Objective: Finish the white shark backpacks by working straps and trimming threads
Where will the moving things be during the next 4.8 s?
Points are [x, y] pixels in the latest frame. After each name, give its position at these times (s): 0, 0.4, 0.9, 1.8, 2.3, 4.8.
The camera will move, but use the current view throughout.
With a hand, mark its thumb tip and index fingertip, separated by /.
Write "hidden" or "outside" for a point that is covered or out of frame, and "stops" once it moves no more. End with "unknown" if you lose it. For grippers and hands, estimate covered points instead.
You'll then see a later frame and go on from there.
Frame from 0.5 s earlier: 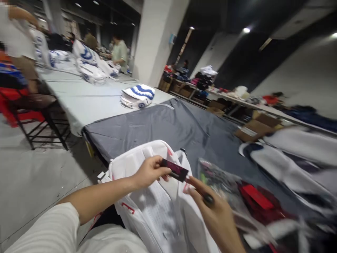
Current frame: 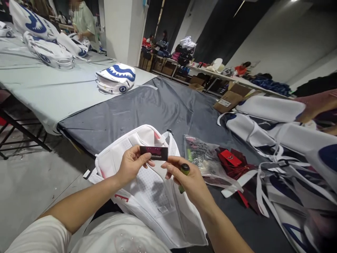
white shark backpack: [151, 188] [149, 184] [145, 177] [141, 171] [138, 163] [149, 172]
black and magenta card: [154, 153] [175, 140] [148, 144] hidden hidden hidden
green-handled thread snips: [184, 176] [192, 152] [153, 146] [152, 148] [148, 137] [209, 208]
left hand: [155, 155]/[151, 156] [144, 151]/[141, 140] [136, 144]/[131, 133] [138, 146]/[132, 134] [139, 147]/[133, 134] unknown
right hand: [165, 163]/[163, 161] [174, 145]/[174, 143] [152, 146]/[150, 147] [154, 147]/[149, 149] [144, 140]/[143, 142] [196, 214]/[198, 202]

